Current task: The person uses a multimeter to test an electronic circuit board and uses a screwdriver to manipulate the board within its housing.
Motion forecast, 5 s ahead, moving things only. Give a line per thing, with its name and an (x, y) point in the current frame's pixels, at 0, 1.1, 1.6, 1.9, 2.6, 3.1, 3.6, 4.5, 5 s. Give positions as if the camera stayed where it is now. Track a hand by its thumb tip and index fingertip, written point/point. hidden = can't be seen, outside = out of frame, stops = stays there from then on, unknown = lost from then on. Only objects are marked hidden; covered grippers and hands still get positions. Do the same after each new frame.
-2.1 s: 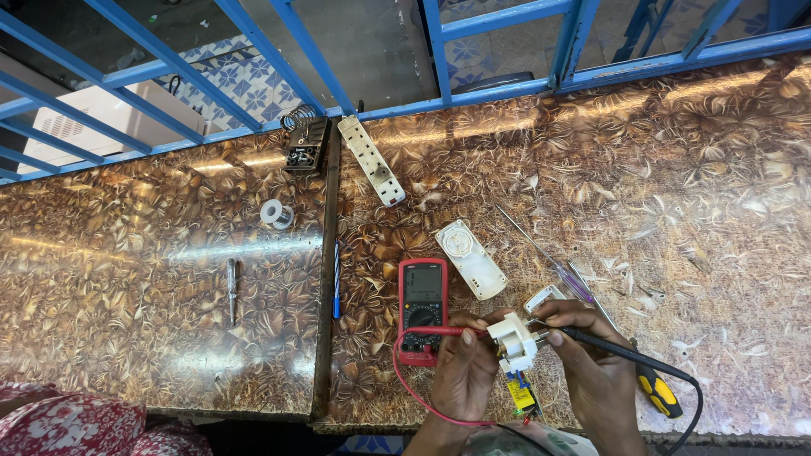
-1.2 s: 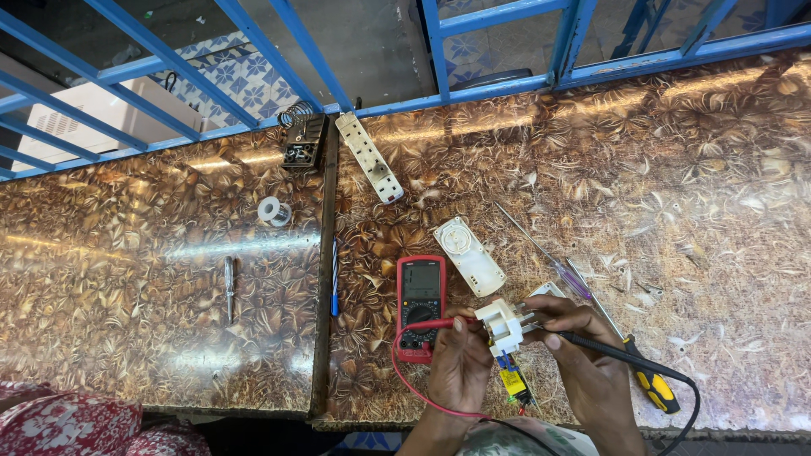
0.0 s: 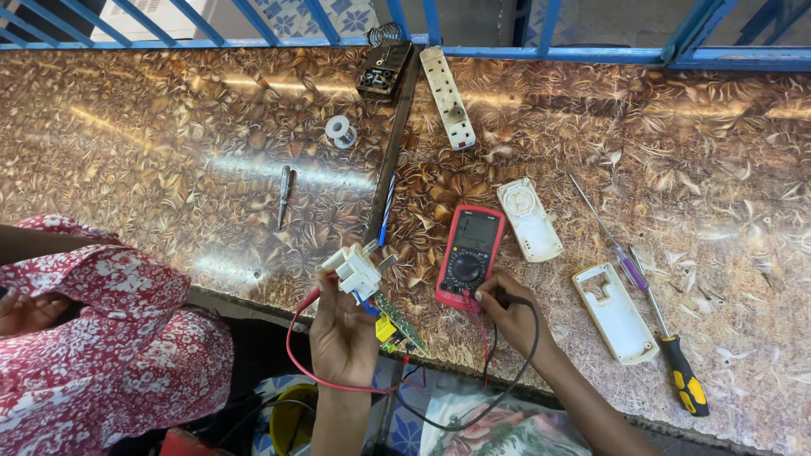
circuit board with white plug socket: (367, 291) (464, 316) (502, 317) (513, 302) (524, 293) stops
red multimeter probe: (308, 299) (391, 311) (424, 313) (433, 294) (445, 291) (445, 290) (444, 289) (447, 290) (456, 302)
black multimeter probe: (507, 298) (572, 344) (553, 368) (564, 347) (554, 345) (560, 345) (562, 344) (566, 341) (576, 336)
left hand: (322, 284)/(330, 271) (415, 302)/(426, 291) (466, 302)/(474, 298) (481, 284)/(488, 283) (495, 284)/(503, 278) (493, 283)/(499, 276) (490, 280)/(497, 274) (495, 282)/(499, 274) (505, 289)/(511, 277)
right hand: (477, 295)/(479, 300) (570, 321)/(514, 299) (516, 338)/(531, 336) (528, 316)/(539, 315) (511, 309)/(524, 303) (519, 311)/(531, 307) (519, 310)/(529, 308) (518, 312)/(527, 304) (530, 311)/(538, 305)

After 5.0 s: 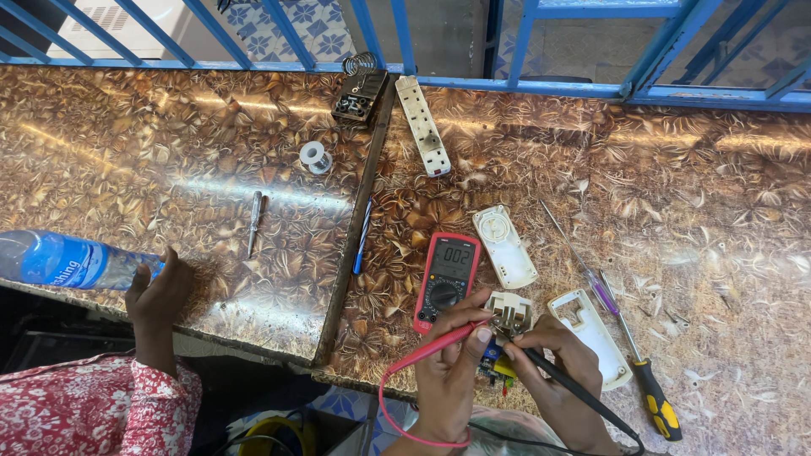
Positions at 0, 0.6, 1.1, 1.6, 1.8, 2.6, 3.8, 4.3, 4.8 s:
circuit board with white plug socket: (504, 329) (508, 329) (508, 334) (520, 344) (522, 347) (513, 342) (576, 402) (580, 410) (582, 417)
red multimeter probe: (437, 345) (444, 353) (430, 345) (431, 351) (432, 353) (456, 341) (511, 418) (516, 420) (504, 427)
black multimeter probe: (558, 375) (569, 369) (578, 366) (599, 393) (604, 403) (585, 433) (647, 411) (651, 425) (651, 433)
left hand: (487, 331)/(492, 317) (491, 338)/(496, 315) (467, 328)/(478, 315) (473, 335)/(481, 319) (477, 338)/(483, 321) (506, 350)/(509, 310) (575, 432)/(572, 381) (570, 431)/(581, 390) (564, 430)/(581, 398)
right hand: (511, 350)/(519, 343) (522, 345)/(531, 339) (532, 343)/(541, 339) (553, 367)/(562, 357) (558, 380)/(569, 367) (549, 428)/(546, 400) (616, 382)/(590, 360) (625, 397)/(601, 375) (630, 411)/(607, 388)

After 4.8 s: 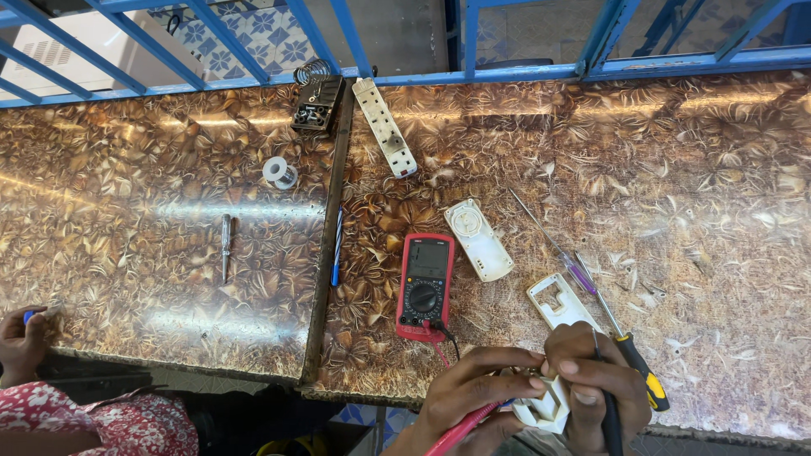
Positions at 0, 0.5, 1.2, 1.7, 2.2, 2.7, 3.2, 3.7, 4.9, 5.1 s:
circuit board with white plug socket: (542, 405) (539, 415) (543, 408) (531, 393) (511, 365) (516, 364) (514, 365) (482, 342) stops
red multimeter probe: (465, 427) hidden hidden (466, 425) (421, 364) (431, 369) (438, 367) (415, 356) stops
black multimeter probe: (610, 412) (618, 423) (623, 427) (622, 416) (566, 325) (569, 316) (581, 321) (589, 379) (572, 365) (573, 363)
left hand: (522, 422)/(538, 387) (533, 430)/(549, 419) (541, 435)/(531, 402) (504, 434)/(502, 395) (485, 358)/(485, 356) (484, 365)/(490, 360) (492, 363)/(492, 360) (461, 337)/(462, 335) stops
right hand: (588, 393)/(567, 372) (599, 409)/(576, 391) (616, 419)/(585, 399) (600, 393)/(575, 377) (515, 289)/(500, 301) (515, 290)/(497, 303) (533, 280)/(514, 289) (545, 355)/(532, 337) (524, 351)/(535, 345) (526, 349)/(537, 343)

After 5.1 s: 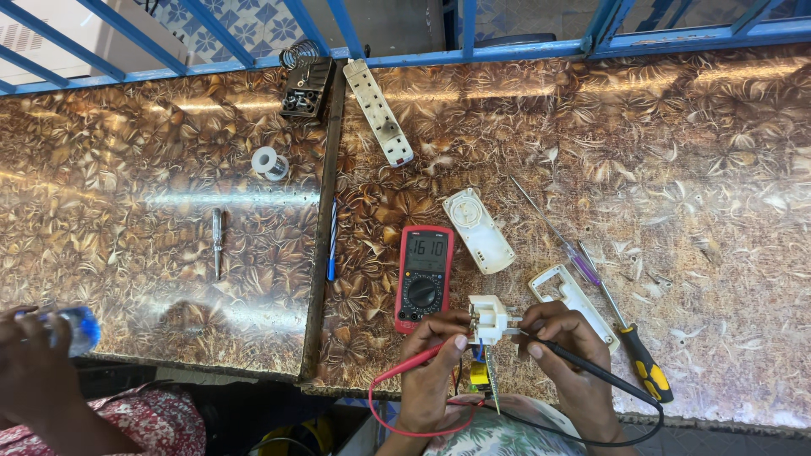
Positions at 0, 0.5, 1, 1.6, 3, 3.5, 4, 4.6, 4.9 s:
circuit board with white plug socket: (485, 339) (485, 333) (497, 331) (499, 321) (503, 320) (508, 324) stops
red multimeter probe: (416, 360) (426, 370) (432, 379) (420, 356) stops
black multimeter probe: (580, 362) (603, 360) (607, 353) (605, 353) (600, 348) stops
left hand: (464, 337)/(466, 336) (468, 344)/(468, 340) (476, 351)/(477, 343) (464, 335)/(473, 332) (476, 334)/(481, 329) (480, 340)/(483, 332) (474, 334)/(478, 328) stops
right hand: (531, 347)/(543, 341) (552, 337)/(554, 332) (549, 323)/(550, 323) (547, 322)/(551, 321) (553, 314)/(550, 310) (544, 315)/(551, 312) stops

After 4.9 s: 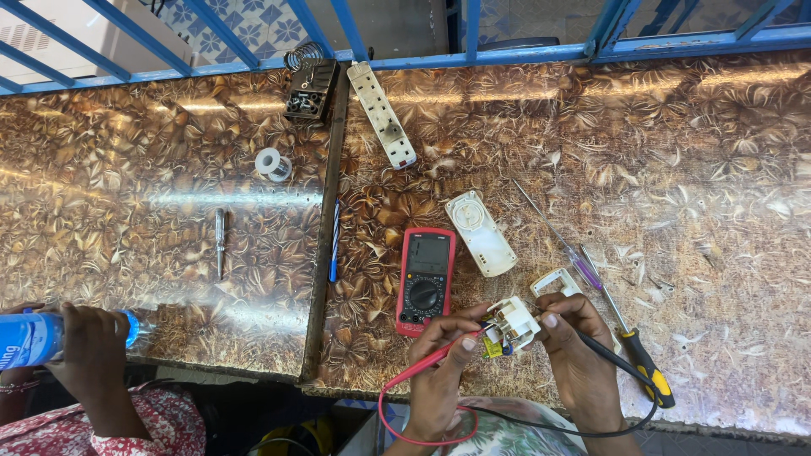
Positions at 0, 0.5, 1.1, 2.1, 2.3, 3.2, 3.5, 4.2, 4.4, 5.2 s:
circuit board with white plug socket: (512, 327) (512, 327) (509, 327) (499, 326) (491, 327) (472, 358) (488, 348) (577, 373) (580, 378) (560, 404)
red multimeter probe: (428, 360) (428, 359) (423, 358) (427, 352) (438, 350) (409, 369) (446, 381) (475, 354) (479, 355) (460, 305)
black multimeter probe: (599, 350) (600, 349) (598, 349) (589, 360) (600, 380) (532, 337) (504, 309) (506, 294) stops
left hand: (472, 336)/(478, 329) (472, 336)/(477, 327) (455, 331)/(478, 328) (455, 339)/(471, 314) (489, 348)/(471, 305) (440, 337)/(454, 312) (479, 374)/(471, 326) (503, 350)/(506, 309) (487, 343)/(514, 319) (541, 398)/(551, 328)
right hand: (548, 318)/(553, 316) (548, 318)/(552, 315) (545, 322)/(552, 318) (543, 331)/(544, 326) (552, 344)/(539, 332) (531, 340)/(510, 311) (567, 328)/(538, 295) (624, 343)/(564, 322) (623, 350)/(555, 327) (576, 354)/(526, 352)

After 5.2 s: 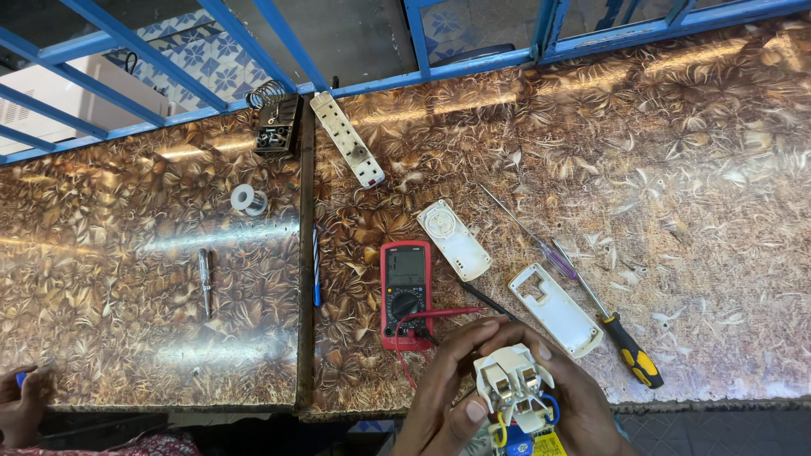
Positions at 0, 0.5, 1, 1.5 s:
circuit board with white plug socket: (517, 399) (494, 387) (465, 372) (452, 370)
yellow and black screwdriver: (626, 345) (626, 345) (613, 329) (709, 299)
left hand: (478, 395)/(497, 327) (472, 385)/(493, 325) (438, 350)/(466, 322) (419, 330)/(459, 322)
right hand: (535, 349)/(492, 353) (516, 333)/(485, 328) (603, 329)/(619, 311) (688, 313)/(708, 295)

